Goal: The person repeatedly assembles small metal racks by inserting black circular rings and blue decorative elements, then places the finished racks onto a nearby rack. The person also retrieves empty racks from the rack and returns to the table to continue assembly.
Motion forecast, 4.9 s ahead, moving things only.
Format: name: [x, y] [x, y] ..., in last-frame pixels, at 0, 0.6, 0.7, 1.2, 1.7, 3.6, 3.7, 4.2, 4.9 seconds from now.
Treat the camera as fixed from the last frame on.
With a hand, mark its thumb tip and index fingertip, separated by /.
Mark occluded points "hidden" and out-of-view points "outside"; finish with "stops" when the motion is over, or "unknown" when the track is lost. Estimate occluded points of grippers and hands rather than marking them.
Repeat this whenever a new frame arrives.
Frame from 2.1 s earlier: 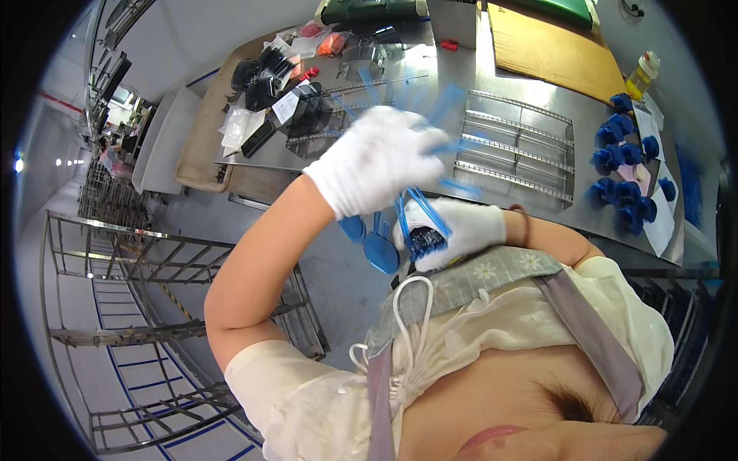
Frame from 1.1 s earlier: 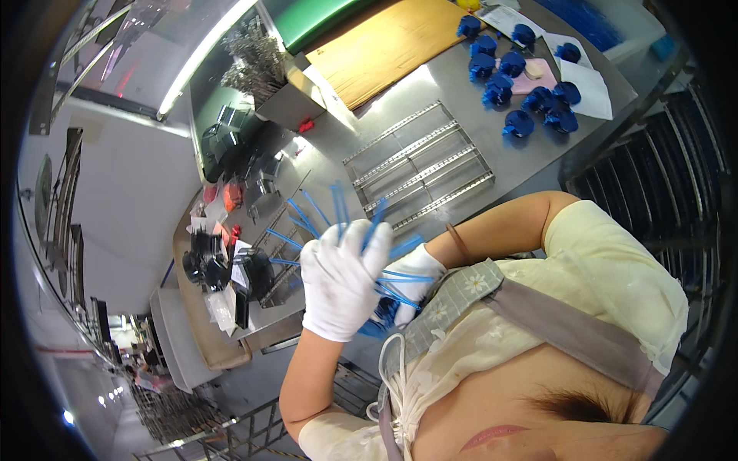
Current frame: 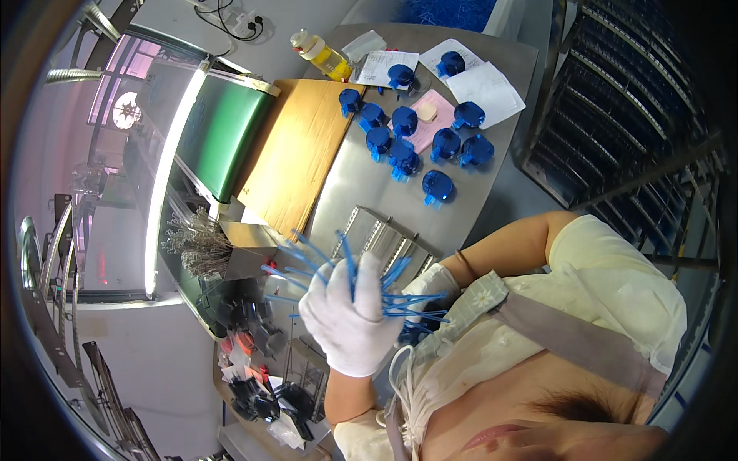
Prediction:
blue spoked plastic sprue: [346, 294] [267, 254] [259, 260] [297, 242] [328, 216] hidden hidden hidden hidden
stack of blue lenses: [417, 328] [435, 280] [438, 228] [493, 54] [468, 42] hidden hidden hidden hidden
empty metal rack: hidden hidden hidden hidden hidden [251, 430] [272, 430] outside outside
empty metal rack: hidden hidden hidden hidden hidden [161, 444] outside outside outside
left hand: [381, 288]/[370, 253] [260, 238]/[243, 226] [233, 264]/[224, 249] [271, 251]/[266, 223] [308, 235]/[296, 184] [234, 439]/[247, 435] [256, 437]/[256, 437] outside [420, 445]/[414, 435]
right hand: [413, 324]/[397, 338] [453, 306]/[412, 304] [452, 260]/[417, 256] [497, 59]/[494, 52] [374, 121]/[355, 110] [172, 449]/[109, 433] outside outside [414, 441]/[411, 439]

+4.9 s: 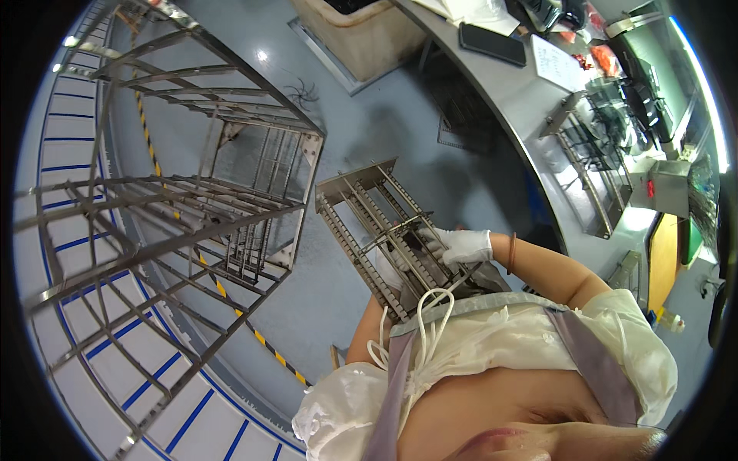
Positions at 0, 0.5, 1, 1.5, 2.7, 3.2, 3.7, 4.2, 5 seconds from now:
empty metal rack: [390, 242] [390, 181] [396, 137] [402, 133] [402, 133] [402, 133] [402, 133] [402, 133] hidden
empty metal rack: [394, 235] [390, 179] [396, 136] [402, 132] [402, 132] [402, 132] [402, 132] [402, 132] hidden
empty metal rack: hidden hidden hidden hidden [521, 8] [398, 129] [402, 134] [419, 116] hidden
left hand: [385, 227]/[404, 221] [406, 258]/[401, 258] [425, 268]/[417, 260] [419, 234]/[409, 231] [424, 239]/[417, 229] [432, 274]/[426, 277] [429, 267]/[426, 274] [422, 232]/[415, 234] [530, 122]/[534, 104]
right hand: [444, 264]/[417, 232] [416, 207]/[412, 198] [408, 164]/[414, 155] [427, 205]/[418, 198] [637, 96]/[652, 40] [403, 158]/[410, 145] [413, 168]/[412, 167] [407, 216]/[402, 208] [657, 125]/[673, 134]

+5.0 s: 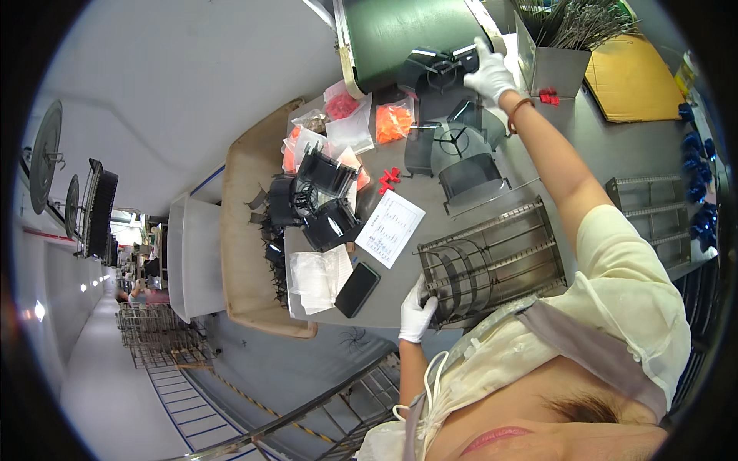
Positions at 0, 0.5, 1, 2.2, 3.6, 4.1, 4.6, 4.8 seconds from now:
three-arm sprue with dark lenses: [441, 71] [402, 194] [339, 242] [383, 261] [316, 194] hidden hidden hidden
three-arm sprue with dark lenses: [454, 143] [454, 143] [454, 143] [454, 143] [454, 143] [466, 132] [457, 188] [375, 125]
dark curved lens: [444, 101] [442, 204] [501, 226] [498, 242] stops
dark curved lens: hidden hidden hidden [510, 241] [525, 238] [531, 251] stops
left hand: [427, 297]/[418, 274] [425, 200]/[411, 179] [353, 275]/[290, 258] [410, 299]/[392, 260] [355, 192]/[340, 169] [470, 165]/[466, 114] [455, 271]/[520, 218] [375, 233]/[413, 171]
right hand: [470, 79]/[482, 41] [448, 220]/[442, 182] [505, 263]/[512, 242] [513, 262]/[532, 234] [537, 263]/[548, 234] [558, 259]/[595, 206] [560, 167]/[558, 127] [606, 183]/[587, 177]

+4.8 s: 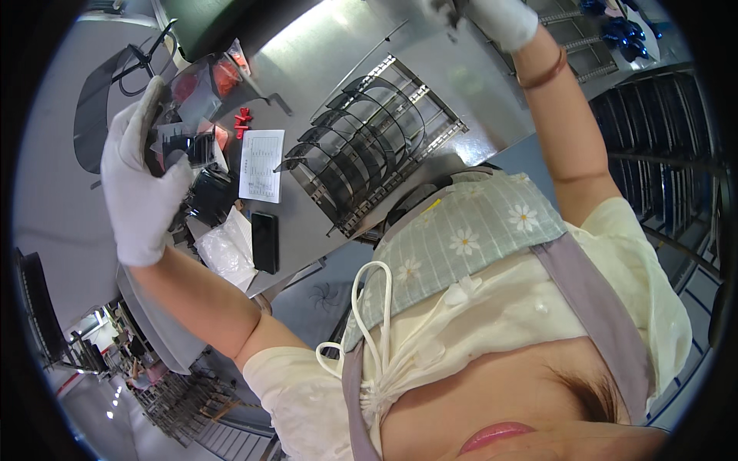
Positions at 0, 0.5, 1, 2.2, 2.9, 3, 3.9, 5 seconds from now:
metal rack with dark curved lenses: [369, 144] [369, 144] [369, 144] [369, 144] [387, 160] [383, 162] [373, 169] [381, 168]
three-arm sprue with dark lenses: [144, 69] [238, 115] [247, 130] stops
dark curved lens: [450, 14] [403, 71] [407, 77] hidden hidden hidden hidden hidden
thin metal rod: [357, 67] [357, 67] [359, 67] [242, 278] [251, 245] [251, 245] [291, 206] [301, 178]
left hand: [173, 154]/[172, 78] [254, 143]/[248, 97] [313, 117]/[309, 110] [202, 332]/[202, 330] [244, 247]/[236, 245] [248, 245]/[240, 243] [275, 218]/[272, 219] [302, 185]/[309, 190]
right hand: outside [427, 93]/[421, 80] [424, 98]/[427, 91] [289, 117]/[279, 88] [304, 178]/[323, 144] [306, 177]/[320, 145] [308, 174]/[315, 151] [311, 133]/[313, 116]

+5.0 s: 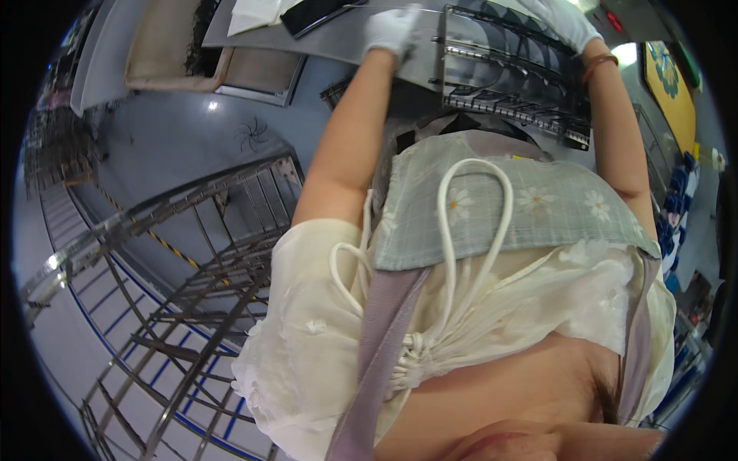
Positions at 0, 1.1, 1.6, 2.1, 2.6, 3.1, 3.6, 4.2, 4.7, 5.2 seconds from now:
metal rack with dark curved lenses: [513, 75] [510, 77] [536, 53] [536, 53] [536, 53] [536, 53] [519, 58] stops
thin metal rod: hidden hidden hidden hidden [296, 2] [361, 60] [342, 52] [360, 44] [398, 53] [407, 53]
left hand: [415, 12]/[407, 22] [442, 28]/[427, 9] outside unknown
right hand: outside [571, 52]/[569, 64] [614, 40]/[615, 35] [571, 37]/[576, 13] [568, 32]/[578, 9] [513, 31]/outside [517, 33]/outside stops

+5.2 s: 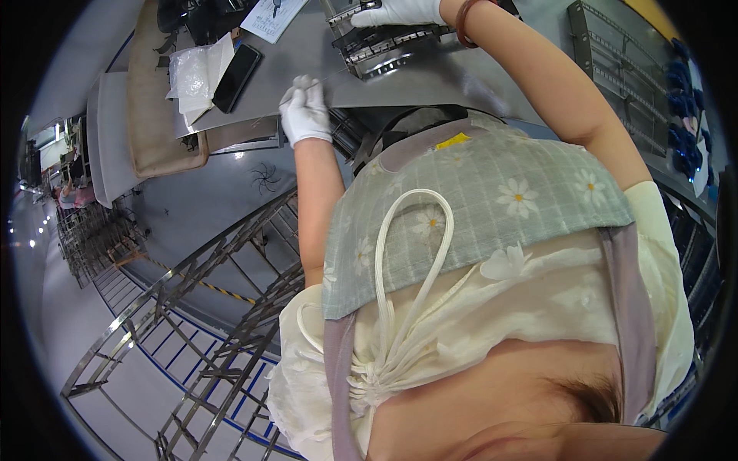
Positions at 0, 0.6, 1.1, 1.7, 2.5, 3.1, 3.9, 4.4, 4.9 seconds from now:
metal rack with dark curved lenses: [404, 31] [409, 29] [411, 20] [406, 14] [399, 19] outside outside hidden hidden
thin metal rod: [319, 78] [347, 65] hidden hidden hidden hidden hidden hidden hidden
left hand: [297, 88]/[292, 87] [313, 73]/[315, 67] [357, 76]/[341, 84] [350, 84]/[338, 90] [317, 55]/[341, 59] [358, 18]/[385, 33] [552, 64]/[597, 20] [299, 83]/[307, 51] [343, 246]/[343, 243]
right hand: [362, 20]/outside outside outside [513, 35]/[507, 28] outside outside [662, 52]/[638, 56] unknown

